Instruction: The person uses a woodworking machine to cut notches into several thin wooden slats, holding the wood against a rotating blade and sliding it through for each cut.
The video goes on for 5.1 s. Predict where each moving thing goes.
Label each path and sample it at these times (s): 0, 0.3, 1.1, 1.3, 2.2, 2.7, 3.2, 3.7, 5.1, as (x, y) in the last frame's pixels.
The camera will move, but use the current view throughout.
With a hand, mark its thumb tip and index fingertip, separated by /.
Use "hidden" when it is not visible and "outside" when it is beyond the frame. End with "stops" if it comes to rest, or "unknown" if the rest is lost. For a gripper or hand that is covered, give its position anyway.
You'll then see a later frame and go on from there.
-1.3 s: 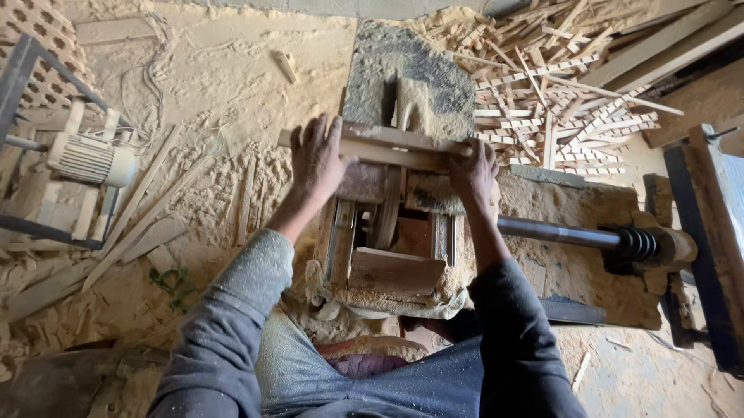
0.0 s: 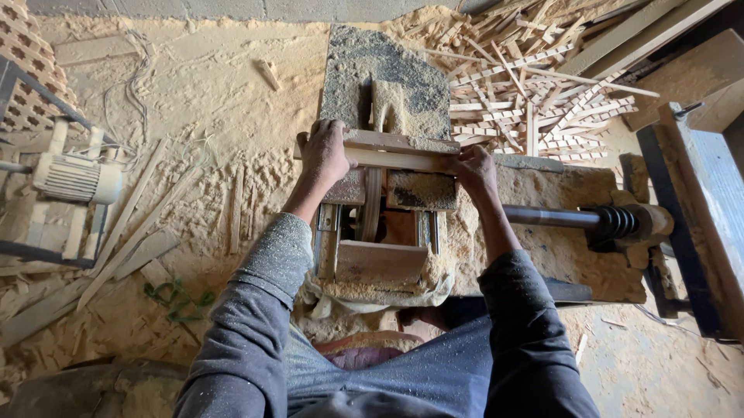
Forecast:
bundle of thin notched wooden slats: (387, 159) (384, 169) (390, 160) (402, 149) (402, 171) (401, 201) (404, 152) (418, 158) (438, 208)
wooden sliding sled with fence: (389, 173) (389, 182) (391, 171) (392, 161) (392, 184) (392, 213) (392, 164) (393, 168) (395, 219)
left hand: (356, 165)/(343, 131) (356, 175)/(343, 140) (357, 166)/(346, 130) (362, 150)/(347, 116) (360, 170)/(345, 141) (361, 201)/(344, 168) (360, 152)/(348, 118) (370, 148)/(349, 126) (372, 190)/(337, 163)
right hand: (446, 159)/(461, 158) (452, 172)/(460, 169) (454, 158)/(462, 157) (464, 150)/(480, 150) (438, 171)/(454, 165) (449, 199)/(459, 191) (442, 150)/(460, 136) (465, 156)/(485, 137) (484, 212)/(493, 211)

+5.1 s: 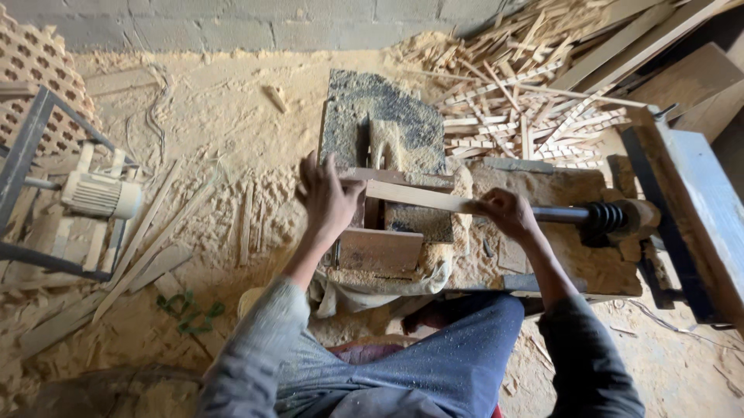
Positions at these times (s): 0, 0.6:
bundle of thin notched wooden slats: (428, 199) (416, 251)
left hand: (366, 182)/(333, 159) (334, 257)/(335, 237)
right hand: (471, 202)/(481, 203) (463, 238)/(483, 238)

